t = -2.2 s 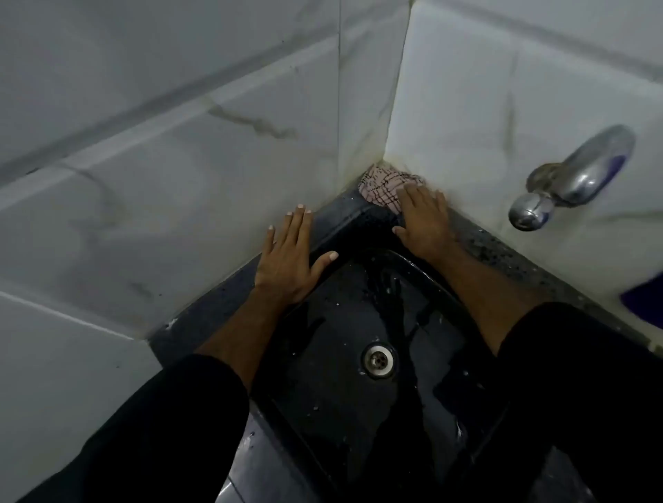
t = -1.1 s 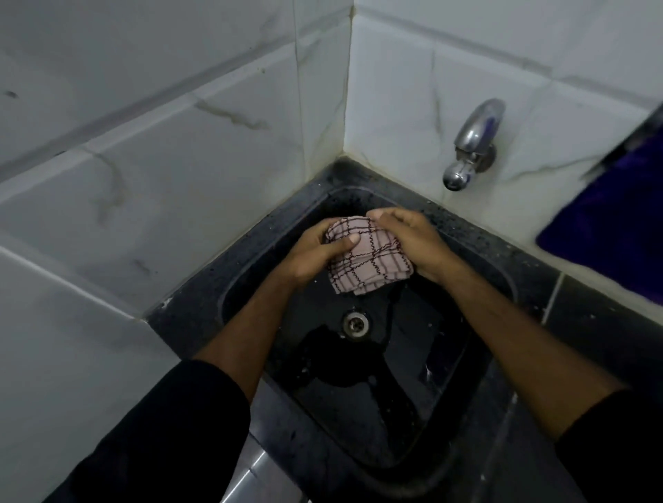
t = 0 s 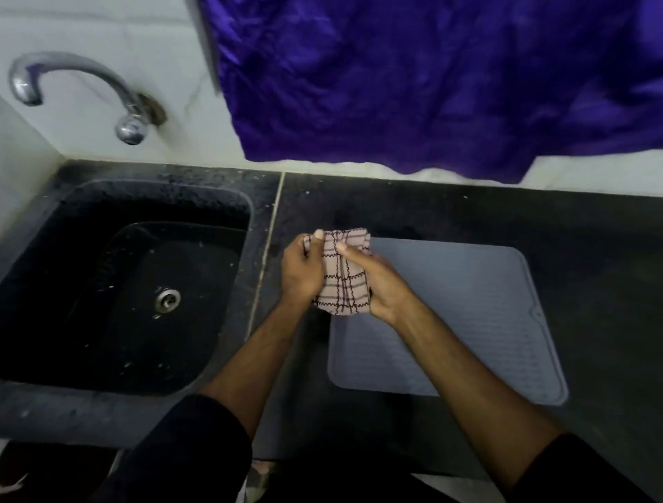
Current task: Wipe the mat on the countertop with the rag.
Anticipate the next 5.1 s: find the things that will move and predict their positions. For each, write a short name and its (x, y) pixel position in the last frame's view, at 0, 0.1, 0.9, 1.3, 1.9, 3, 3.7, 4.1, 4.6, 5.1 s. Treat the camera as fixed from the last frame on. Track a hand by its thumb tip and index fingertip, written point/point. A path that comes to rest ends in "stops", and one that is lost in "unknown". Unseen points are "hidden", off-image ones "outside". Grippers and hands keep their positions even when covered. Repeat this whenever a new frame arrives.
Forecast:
pink checkered rag: (342, 273) (365, 275) (502, 264) (507, 278) (493, 264) (477, 262) (484, 275) (470, 278) (483, 280) (491, 285)
left hand: (318, 230)/(325, 246) (336, 235)/(347, 252) (450, 348)/(448, 281) stops
right hand: (333, 251)/(324, 251) (359, 264)/(355, 258) (494, 267)/(489, 253) (502, 277)/(500, 267) (488, 256)/(486, 251) (473, 263)/(468, 248) (478, 270)/(476, 256) (467, 275)/(460, 258) (481, 280)/(477, 264) (489, 288)/(485, 272)

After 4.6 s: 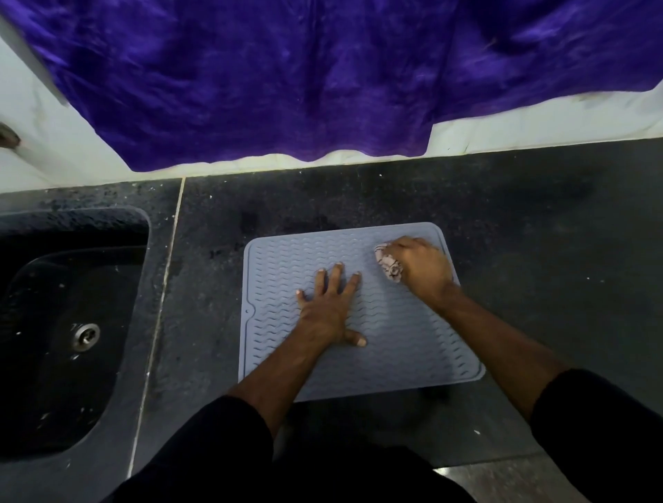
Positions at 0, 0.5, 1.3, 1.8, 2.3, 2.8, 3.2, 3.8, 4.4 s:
pink checkered rag: (392, 263) (401, 267) (348, 272) (333, 267) (330, 259) (335, 248) (364, 246) (349, 248) (352, 247)
right hand: (393, 263)/(388, 246) (403, 269)/(399, 253) (350, 268)/(339, 249) (332, 264)/(324, 248) (331, 255)/(323, 237) (340, 243)/(331, 229) (370, 248)/(363, 232) (359, 247)/(350, 231) (359, 248)/(350, 229)

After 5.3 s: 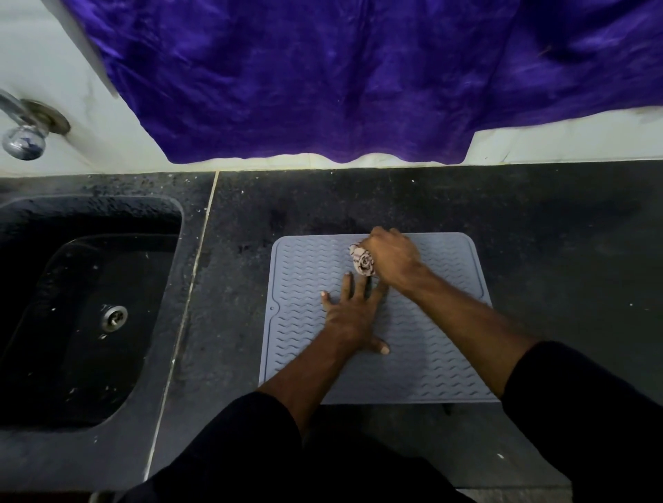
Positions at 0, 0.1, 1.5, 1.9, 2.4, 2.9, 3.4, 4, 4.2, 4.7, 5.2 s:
pink checkered rag: (364, 259) (359, 254) (360, 259) (341, 273) (326, 278) (298, 287) (303, 286) (315, 279) (293, 266) (296, 262) (300, 256)
left hand: (385, 352)/(381, 278) (385, 352)/(381, 278) (357, 361)/(350, 287) stops
right hand: (369, 255)/(364, 243) (361, 249)/(359, 242) (371, 257)/(359, 240) (341, 275)/(337, 256) (323, 274)/(319, 261) (291, 279)/(294, 269) (292, 280)/(301, 272) (313, 273)/(312, 264) (299, 267)/(281, 247) (299, 261)/(286, 244) (310, 250)/(299, 238)

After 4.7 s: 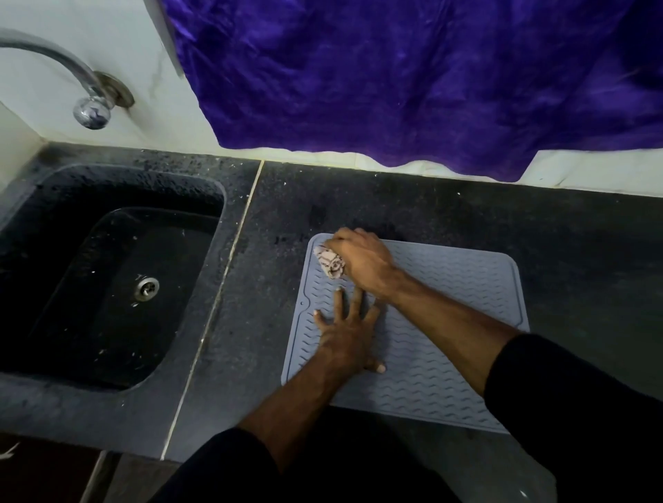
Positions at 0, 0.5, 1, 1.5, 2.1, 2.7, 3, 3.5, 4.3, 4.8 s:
pink checkered rag: (333, 261) (337, 256) (350, 255) (372, 265) (391, 272) (395, 278) (360, 279) (342, 297) (325, 297) (342, 297)
left hand: (381, 369)/(378, 296) (382, 370)/(378, 295) (381, 369)/(380, 295) (381, 369)/(381, 296) (379, 370)/(381, 295) (380, 369)/(375, 295) (362, 376)/(362, 308) stops
right hand: (336, 261)/(325, 241) (348, 251)/(338, 237) (361, 255)/(354, 239) (380, 262)/(369, 241) (394, 270)/(391, 247) (395, 275)/(393, 257) (361, 275)/(358, 256) (351, 296)/(349, 285) (331, 296)/(325, 277) (349, 306)/(339, 274)

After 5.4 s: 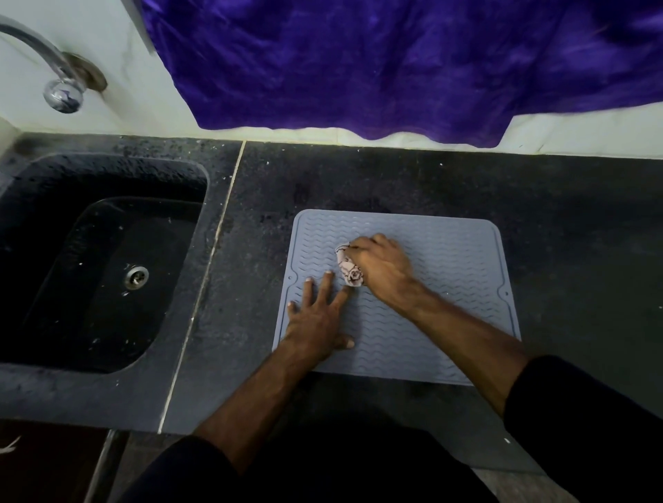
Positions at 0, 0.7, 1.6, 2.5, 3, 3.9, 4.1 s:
pink checkered rag: (350, 268) (390, 263) (409, 269) (419, 275) (422, 273) (454, 269) (443, 279)
left hand: (351, 345)/(349, 279) (351, 344)/(350, 280) (389, 332)/(378, 265) (389, 345)/(389, 275) stops
right hand: (362, 273)/(346, 244) (398, 271)/(388, 244) (414, 275)/(408, 250) (425, 278)/(419, 249) (427, 279)/(424, 250) (455, 271)/(453, 256) (457, 290)/(448, 266)

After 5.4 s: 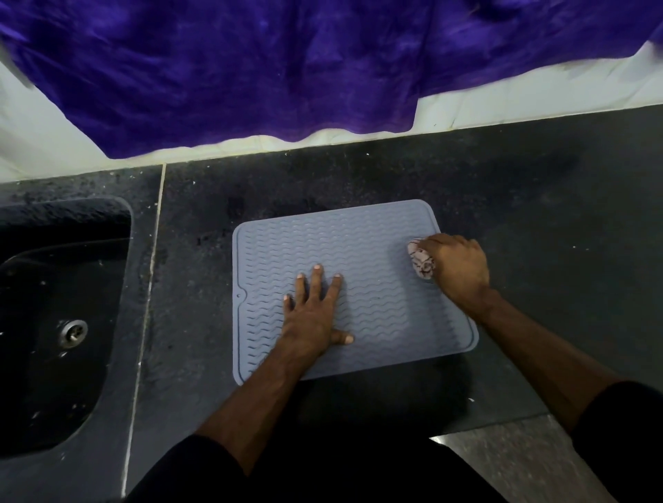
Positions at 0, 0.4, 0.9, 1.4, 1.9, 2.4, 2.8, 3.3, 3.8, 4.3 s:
pink checkered rag: (423, 260) (418, 267) (407, 275) (404, 275) (383, 279) (372, 280) (415, 272) (349, 287) (340, 281) (356, 268)
left hand: (350, 338)/(337, 270) (349, 339)/(336, 271) (349, 339)/(336, 272) (350, 340)/(337, 272) (349, 340)/(336, 272) (350, 339)/(337, 272) (351, 336)/(340, 276) (349, 335)/(343, 287) stops
right hand: (426, 263)/(422, 245) (426, 274)/(416, 253) (416, 284)/(408, 262) (421, 295)/(408, 269) (394, 292)/(381, 262) (381, 285)/(369, 258) (425, 278)/(417, 260) (353, 284)/(343, 263) (337, 276)/(334, 262) (357, 269)/(350, 253)

